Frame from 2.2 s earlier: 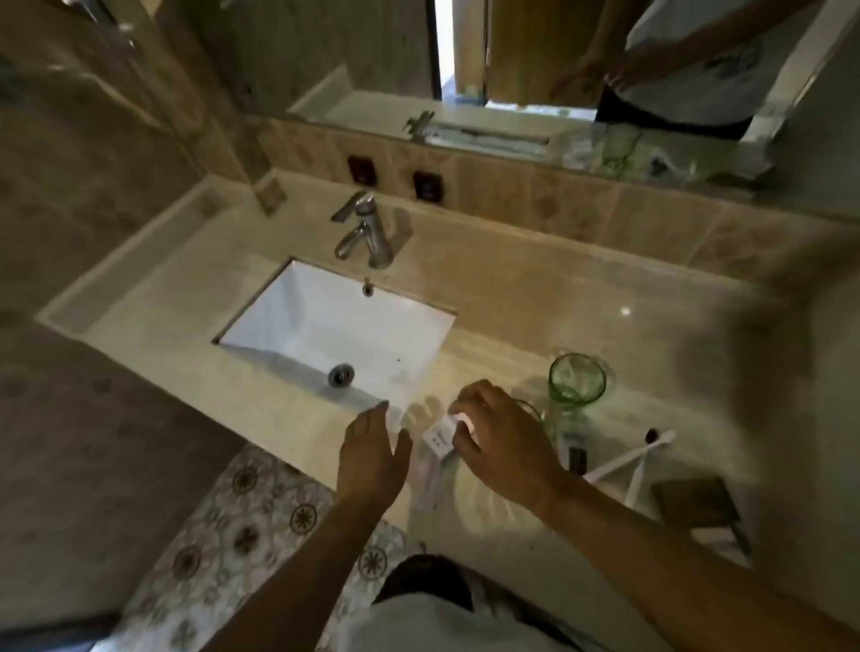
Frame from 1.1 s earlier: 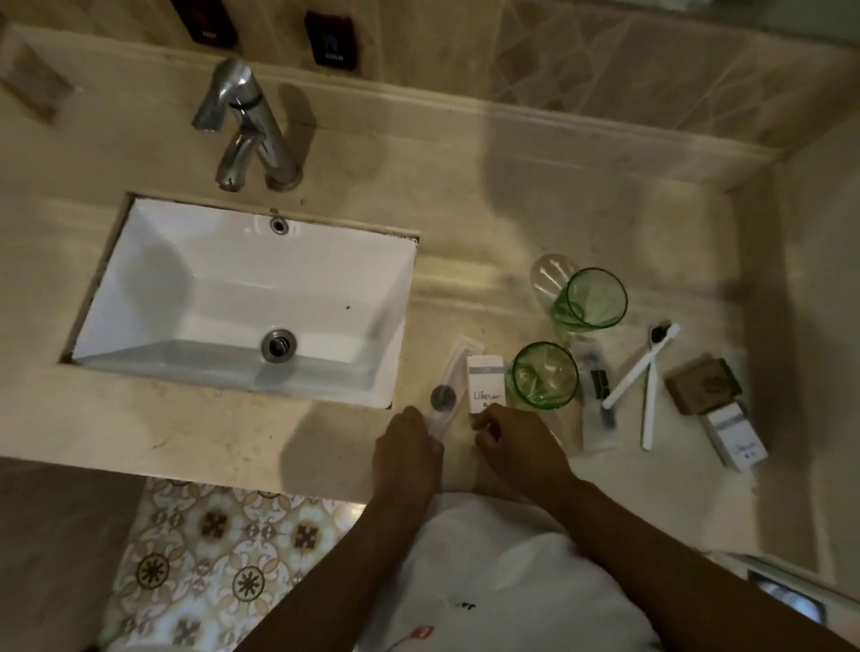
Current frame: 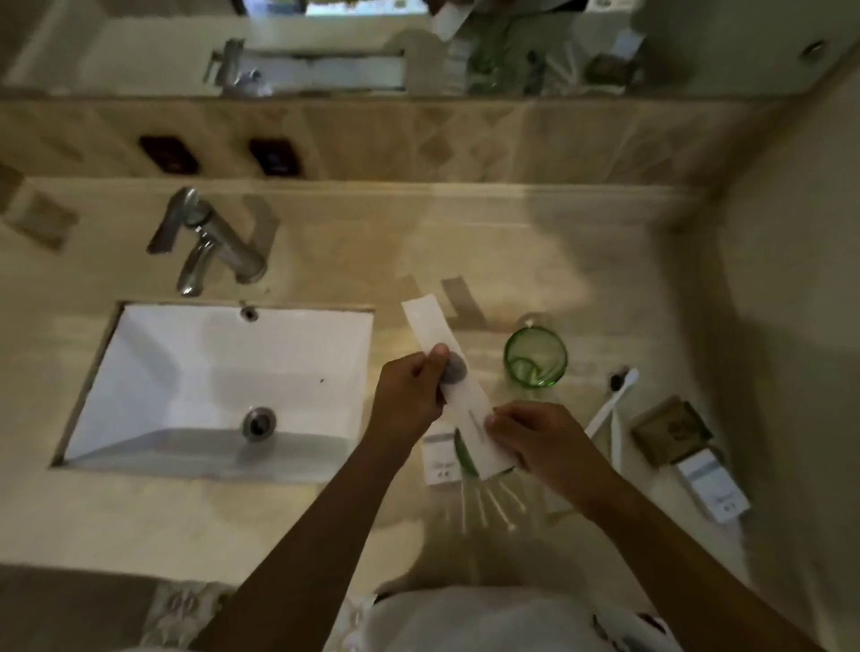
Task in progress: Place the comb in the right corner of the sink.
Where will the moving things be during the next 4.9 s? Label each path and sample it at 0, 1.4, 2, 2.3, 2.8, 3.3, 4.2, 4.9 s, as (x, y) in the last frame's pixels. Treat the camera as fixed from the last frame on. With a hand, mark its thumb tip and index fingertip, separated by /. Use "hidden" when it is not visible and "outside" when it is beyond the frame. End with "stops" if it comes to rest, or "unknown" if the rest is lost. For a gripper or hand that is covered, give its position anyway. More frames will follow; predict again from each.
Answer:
comb in translucent white packet: (457, 382) (659, 294) (669, 284) stops
comb in translucent white packet: hidden hidden hidden hidden (689, 442) (689, 442) (673, 494) (699, 452)
small white box: (712, 487) hidden hidden hidden hidden (662, 477) hidden (625, 497)
brown soap box: (671, 430) hidden hidden hidden (702, 431) (657, 430) stops
left hand: (441, 345)/(453, 386) (644, 282)/(648, 268) (657, 279)/(666, 257) (664, 273)/(664, 253) (716, 430)/(689, 435) (644, 490)/(658, 498) (736, 473)/(727, 489) (719, 456)/(718, 455)
right hand: (487, 416)/(488, 438) (658, 329)/(657, 323) (658, 321)/(662, 309) (661, 327)/(663, 314) (701, 487)/(703, 470) (692, 514)/(687, 482) (702, 569)/(716, 558) (727, 514)/(716, 514)

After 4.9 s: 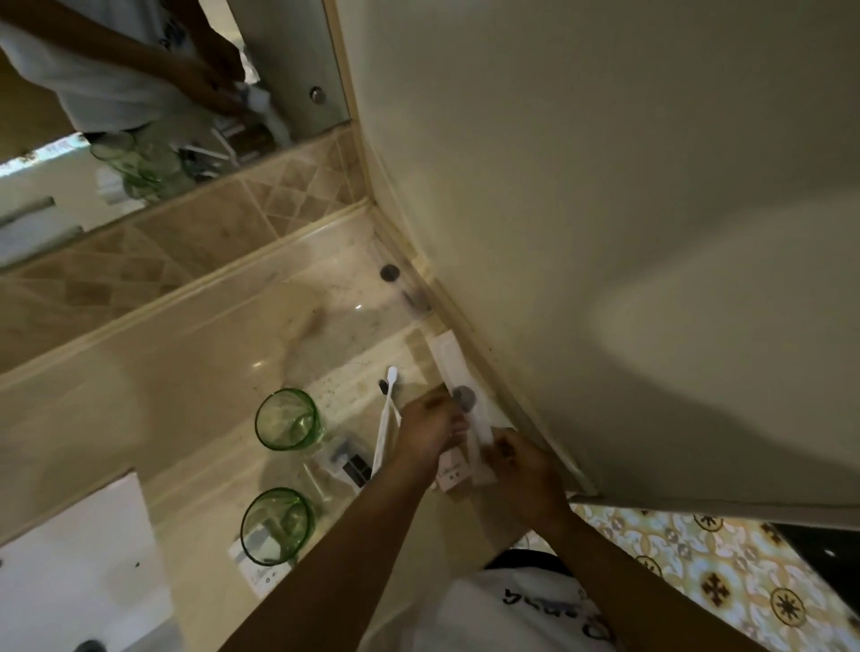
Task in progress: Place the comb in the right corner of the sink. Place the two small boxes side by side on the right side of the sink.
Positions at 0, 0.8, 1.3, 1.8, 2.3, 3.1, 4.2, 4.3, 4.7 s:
comb in translucent white packet: (465, 402) (379, 324) (375, 308) (373, 300) (370, 295) stops
small white box: (261, 567) (261, 567) (261, 567) (261, 567) (261, 567) (261, 567) (261, 567) (255, 563) (250, 617)
left hand: (457, 404)/(460, 402) (373, 300)/(367, 316) (366, 281)/(353, 299) (356, 306)/(366, 282) (353, 301)/(365, 275) (345, 363)/(351, 360) (244, 607)/(237, 593) (244, 602)/(236, 577) (228, 651)/(226, 626)
right hand: (481, 445)/(476, 450) (394, 340)/(393, 355) (399, 326)/(405, 342) (378, 331)/(382, 320) (374, 332)/(380, 315) (393, 385)/(391, 381) (296, 602)/(279, 590) (285, 607)/(262, 596) (257, 627)/(268, 638)

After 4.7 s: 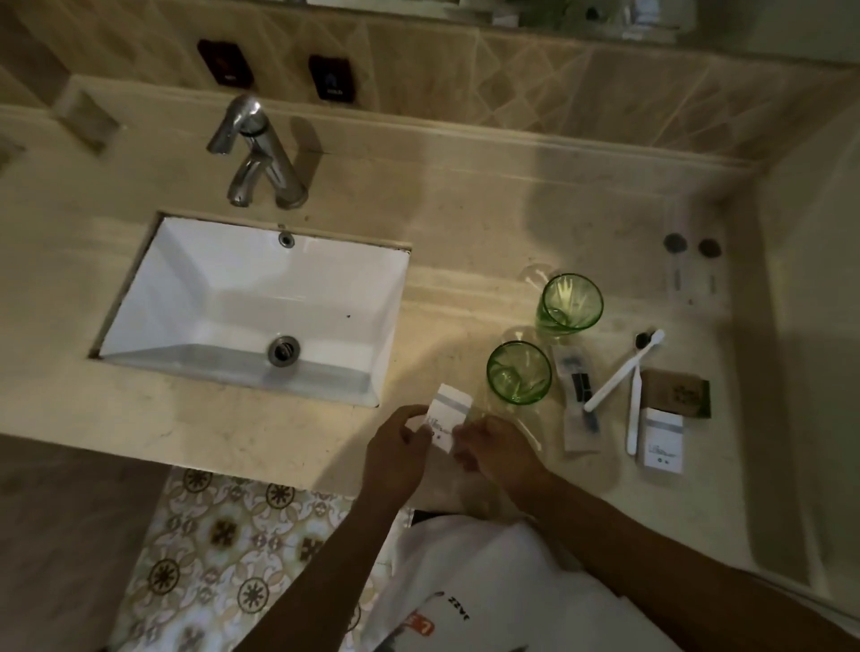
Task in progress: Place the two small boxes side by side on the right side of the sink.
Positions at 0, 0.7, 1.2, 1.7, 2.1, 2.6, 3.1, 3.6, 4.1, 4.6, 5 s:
small white box: (446, 417) (488, 321) (603, 232) (631, 208) stops
small white box: (662, 441) (662, 441) (662, 441) (662, 441) (662, 441) (662, 441) (659, 441) (654, 410) (626, 227) (591, 229) (593, 227)
left hand: (426, 425)/(431, 408) (473, 337)/(469, 328) (572, 236)/(586, 235) (618, 207)/(627, 207) (620, 202)/(624, 211) (655, 211)/(670, 218) (661, 407)/(670, 423) (657, 390)/(661, 394) (625, 234)/(619, 207) (598, 247)/(585, 217) (597, 247)/(600, 233)
right hand: (454, 428)/(457, 442) (513, 321)/(522, 315) (625, 239)/(625, 236) (636, 221)/(635, 216) (638, 219)/(637, 214) (698, 287)/(697, 275) (696, 427)/(695, 415) (688, 410)/(694, 390) (651, 234)/(650, 217) (618, 228)/(621, 215) (633, 231)/(635, 212)

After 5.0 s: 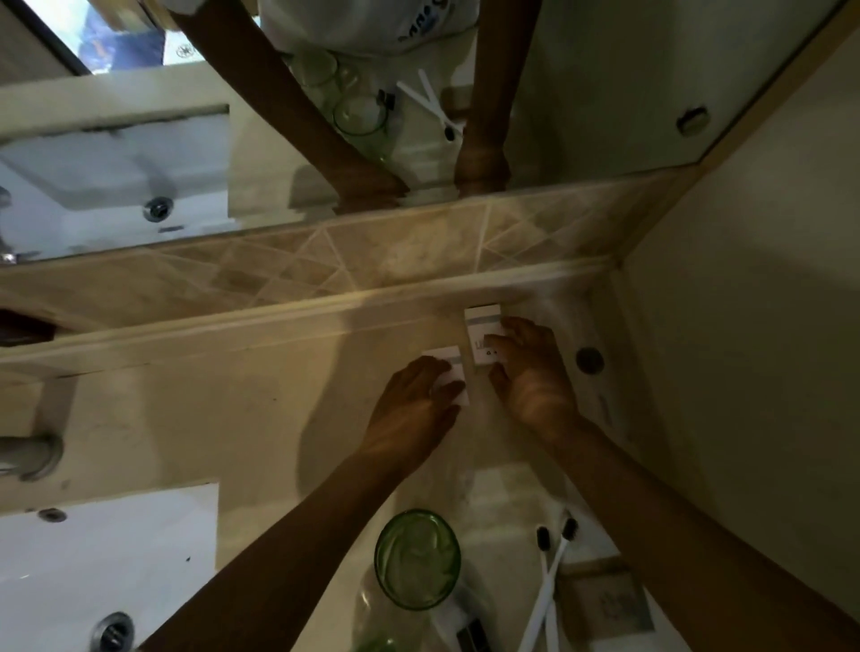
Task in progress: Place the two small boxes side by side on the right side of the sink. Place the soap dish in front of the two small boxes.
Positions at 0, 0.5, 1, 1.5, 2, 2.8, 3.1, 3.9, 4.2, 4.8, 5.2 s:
small white box: (447, 372) (452, 335) (458, 338) (452, 346) stops
brown soap box: (605, 598) (605, 598) (605, 598) (605, 598) (605, 598) (605, 598) (604, 603) (590, 607) (587, 584) (488, 422) (480, 342)
left hand: (453, 411)/(455, 384) (456, 376)/(458, 351) (461, 379)/(460, 333) (381, 471)/(383, 449) (292, 649)/(298, 630) outside outside (570, 616)/(571, 605) (571, 600)/(547, 582) (471, 465)/(452, 431) (455, 375)/(449, 347)
right hand: (494, 371)/(491, 340) (494, 364)/(489, 337) (490, 370)/(499, 317) (529, 490)/(530, 457) outside/(512, 636) outside outside/(621, 643) (626, 606)/(634, 574) (632, 582)/(652, 554) (520, 441)/(526, 412) (516, 360)/(516, 339)

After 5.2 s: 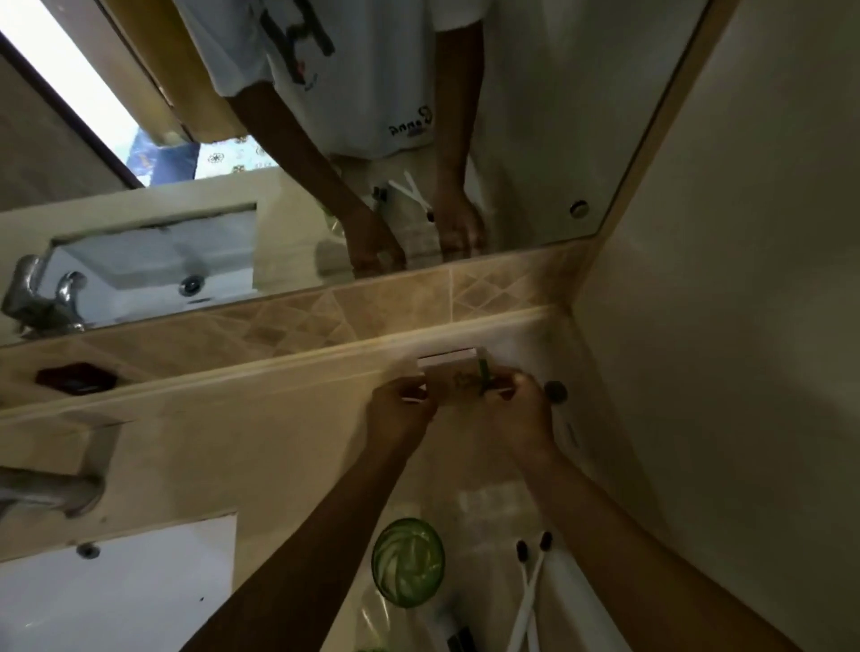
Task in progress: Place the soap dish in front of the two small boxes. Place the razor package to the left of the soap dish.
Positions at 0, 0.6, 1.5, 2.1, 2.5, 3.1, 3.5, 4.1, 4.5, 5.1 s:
razor in plastic package: (458, 637) (458, 637) (458, 637) (458, 637) outside outside outside outside outside (350, 639)
left hand: (436, 404)/(430, 382) (428, 380)/(430, 365) (395, 449)/(411, 452) (471, 640)/outside outside outside outside outside outside (339, 582)/(357, 596)
right hand: (487, 391)/(487, 374) (473, 363)/(470, 362) (499, 474)/(493, 458) (546, 608)/(536, 593) outside outside outside outside outside outside

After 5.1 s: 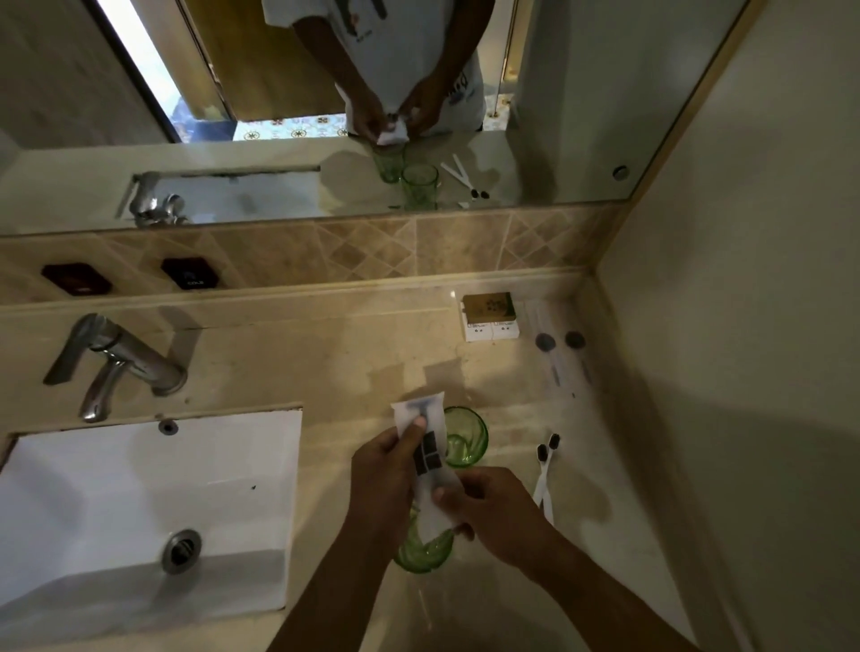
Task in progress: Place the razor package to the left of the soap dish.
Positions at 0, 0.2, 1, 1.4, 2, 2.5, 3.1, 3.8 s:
razor in plastic package: (429, 460) (420, 435) (435, 347) (440, 347) (439, 347) (443, 339) stops
left hand: (420, 423)/(432, 435) (411, 396)/(418, 410) (432, 335)/(417, 334) (436, 365)/(431, 342) (439, 368)/(434, 351) (435, 362)/(441, 339) (433, 357)/(433, 346) (382, 421)/(391, 410)
right hand: (432, 484)/(436, 507) (422, 452)/(428, 478) (443, 355)/(446, 363) (458, 356)/(455, 348) (450, 382)/(442, 350) (451, 363)/(447, 332) (446, 360)/(442, 328) (501, 414)/(490, 391)

